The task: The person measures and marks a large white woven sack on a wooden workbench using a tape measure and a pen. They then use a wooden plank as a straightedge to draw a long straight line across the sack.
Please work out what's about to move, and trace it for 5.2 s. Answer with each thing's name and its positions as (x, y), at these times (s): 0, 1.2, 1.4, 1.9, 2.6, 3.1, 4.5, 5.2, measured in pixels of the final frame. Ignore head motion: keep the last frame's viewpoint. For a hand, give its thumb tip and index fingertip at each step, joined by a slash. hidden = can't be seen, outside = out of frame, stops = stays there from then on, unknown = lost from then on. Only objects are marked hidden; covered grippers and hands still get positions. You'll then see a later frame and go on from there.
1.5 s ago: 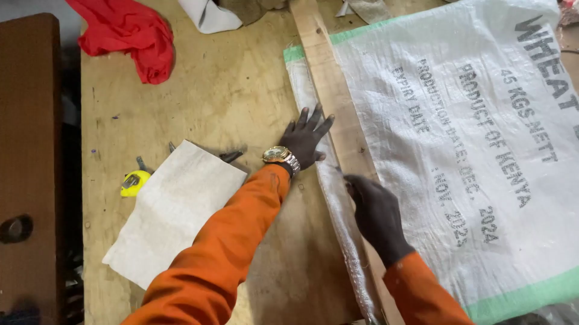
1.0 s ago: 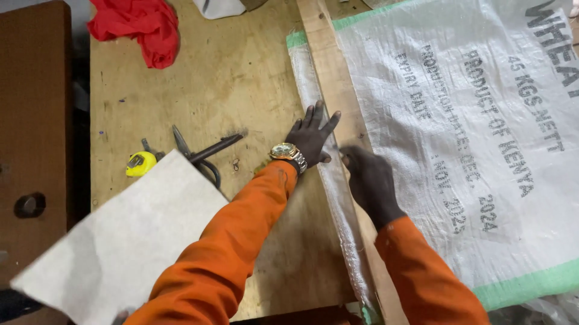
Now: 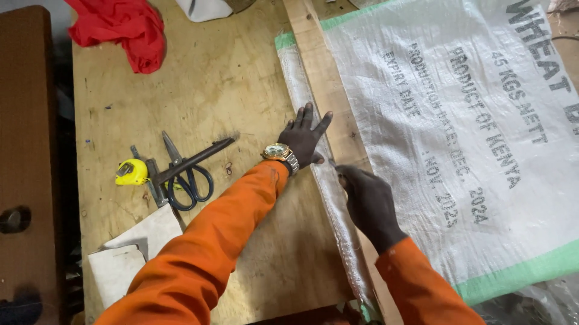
blue ballpoint pen: (336, 167) (362, 244) (351, 214) (371, 269) outside (382, 317) (383, 295) (325, 131)
left hand: (322, 162)/(330, 112) (345, 215)/(353, 160) (345, 235)/(352, 175) (345, 236)/(351, 175) (359, 263)/(356, 203) (363, 292)/(365, 237) (357, 282)/(365, 228) (315, 138)/(301, 106)
right hand: (340, 180)/(336, 170) (372, 266)/(366, 249) (361, 234)/(356, 221) (361, 314)/(374, 277) outside outside (389, 317)/(387, 300) (331, 143)/(327, 134)

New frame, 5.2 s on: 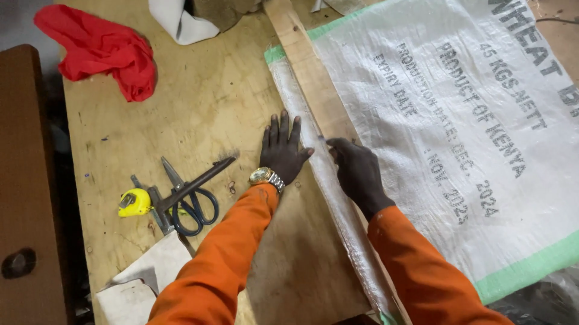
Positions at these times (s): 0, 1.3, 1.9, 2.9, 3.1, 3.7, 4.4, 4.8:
blue ballpoint pen: (325, 141) hidden hidden (287, 59) (293, 72) (311, 112) (345, 184) (341, 178)
left hand: (315, 147)/(298, 117) (287, 70)/(275, 45) (281, 69)/(271, 45) (277, 68)/(268, 44) (278, 67)/(269, 43) (278, 69)/(270, 45) (313, 139)/(302, 106) (323, 156)/(303, 117)
right hand: (333, 152)/(327, 143) (293, 48)/(289, 46) (299, 75)/(297, 76) (288, 59)/(287, 63) (298, 77)/(296, 78) (317, 119)/(314, 116) (353, 195)/(345, 187) (350, 194)/(343, 181)

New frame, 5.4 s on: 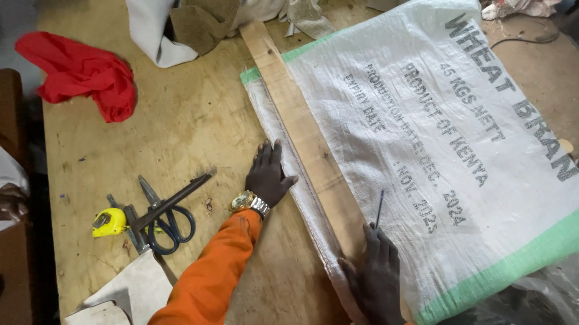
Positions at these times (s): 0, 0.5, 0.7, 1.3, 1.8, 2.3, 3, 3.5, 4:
long wooden plank: (333, 191) (341, 189) (353, 175) (409, 117) (331, 43) outside outside (275, 27) (297, 7)
blue ballpoint pen: (379, 215) (395, 219) (416, 209) (484, 195) outside outside outside outside (322, 135)
left hand: (297, 177)/(278, 141) (299, 180)/(278, 145) (298, 181)/(277, 146) (289, 170)/(279, 142) (285, 175)/(277, 149) (288, 181)/(275, 148) (294, 191)/(280, 152) (289, 183)/(277, 148) (261, 134)/(247, 107)
right hand: (339, 259)/(366, 226) (356, 263)/(382, 227) (371, 266)/(404, 218) (411, 237)/(455, 177) (314, 73)/(326, 7) (293, 9)/outside outside (278, 25)/outside (295, 188)/(311, 146)

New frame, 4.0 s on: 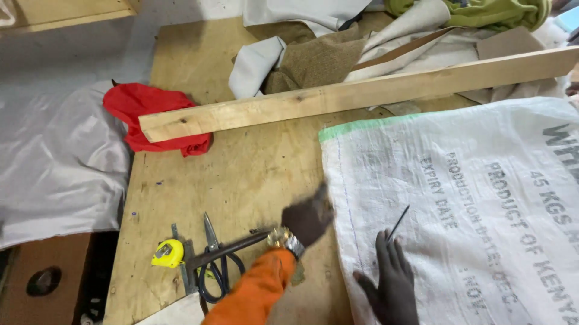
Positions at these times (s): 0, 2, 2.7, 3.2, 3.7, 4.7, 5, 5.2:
blue ballpoint pen: (396, 226) hidden outside hidden hidden outside outside (404, 315)
white woven wheat bran sack: (479, 226) (493, 248) (492, 245) (482, 238) (481, 237) stops
left hand: (334, 209)/(324, 177) (296, 133)/(282, 118) (348, 204)/(337, 187) (326, 169)/(313, 140) (344, 220)/(329, 178) outside outside/(295, 304) (193, 276)/(156, 250)

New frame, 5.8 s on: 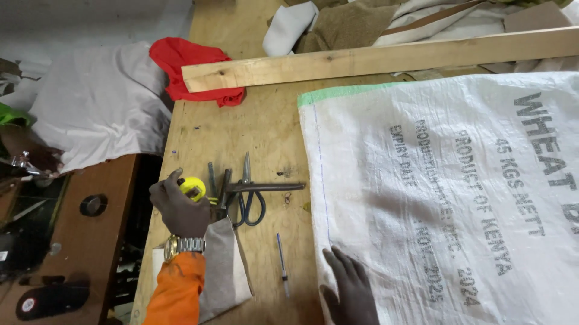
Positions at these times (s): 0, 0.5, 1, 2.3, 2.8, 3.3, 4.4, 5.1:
blue ballpoint pen: (282, 265) (282, 265) (282, 265) (282, 265) (282, 265) (282, 265) (326, 220) (419, 132)
yellow tape measure: (191, 189) (261, 233) (374, 298) (306, 132) (315, 129) (318, 129) stops
left hand: (197, 199)/(180, 172) (267, 255)/(269, 204) (362, 289)/(358, 259) (297, 133)/(298, 131) (306, 129)/(306, 128) stops
right hand: (324, 289)/(325, 253) (336, 292)/(334, 261) (382, 301)/(373, 276) (384, 125)/(385, 126) (382, 131)/(380, 127) (382, 122)/(384, 119) (327, 217)/(326, 214) (393, 123)/(396, 121)

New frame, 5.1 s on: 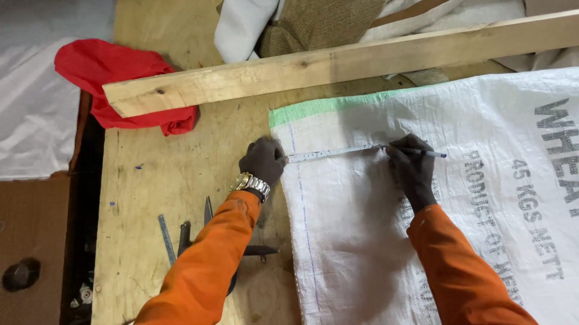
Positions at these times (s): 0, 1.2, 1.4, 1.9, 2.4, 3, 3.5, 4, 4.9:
blue ballpoint pen: (418, 151) (413, 154) (411, 156) (409, 155) (410, 154) (458, 235) outside outside (466, 308)
yellow tape measure: (297, 157) (296, 158) (296, 160) (296, 159) (296, 159) (305, 222) (322, 314) (322, 317) (317, 311)
left hand: (282, 161)/(280, 163) (284, 161)/(280, 163) (285, 162)/(281, 163) (285, 161)/(281, 163) (284, 161)/(281, 163) (295, 222)/(290, 220) (312, 308)/(306, 313) (309, 310)/(304, 311) (308, 315)/(307, 312)
right hand: (388, 149)/(391, 146) (388, 155)/(385, 149) (388, 155)/(385, 148) (388, 155)/(385, 149) (388, 155)/(384, 149) (426, 203)/(417, 193) (427, 309)/(428, 303) (432, 324)/(428, 314) (433, 303)/(436, 300)

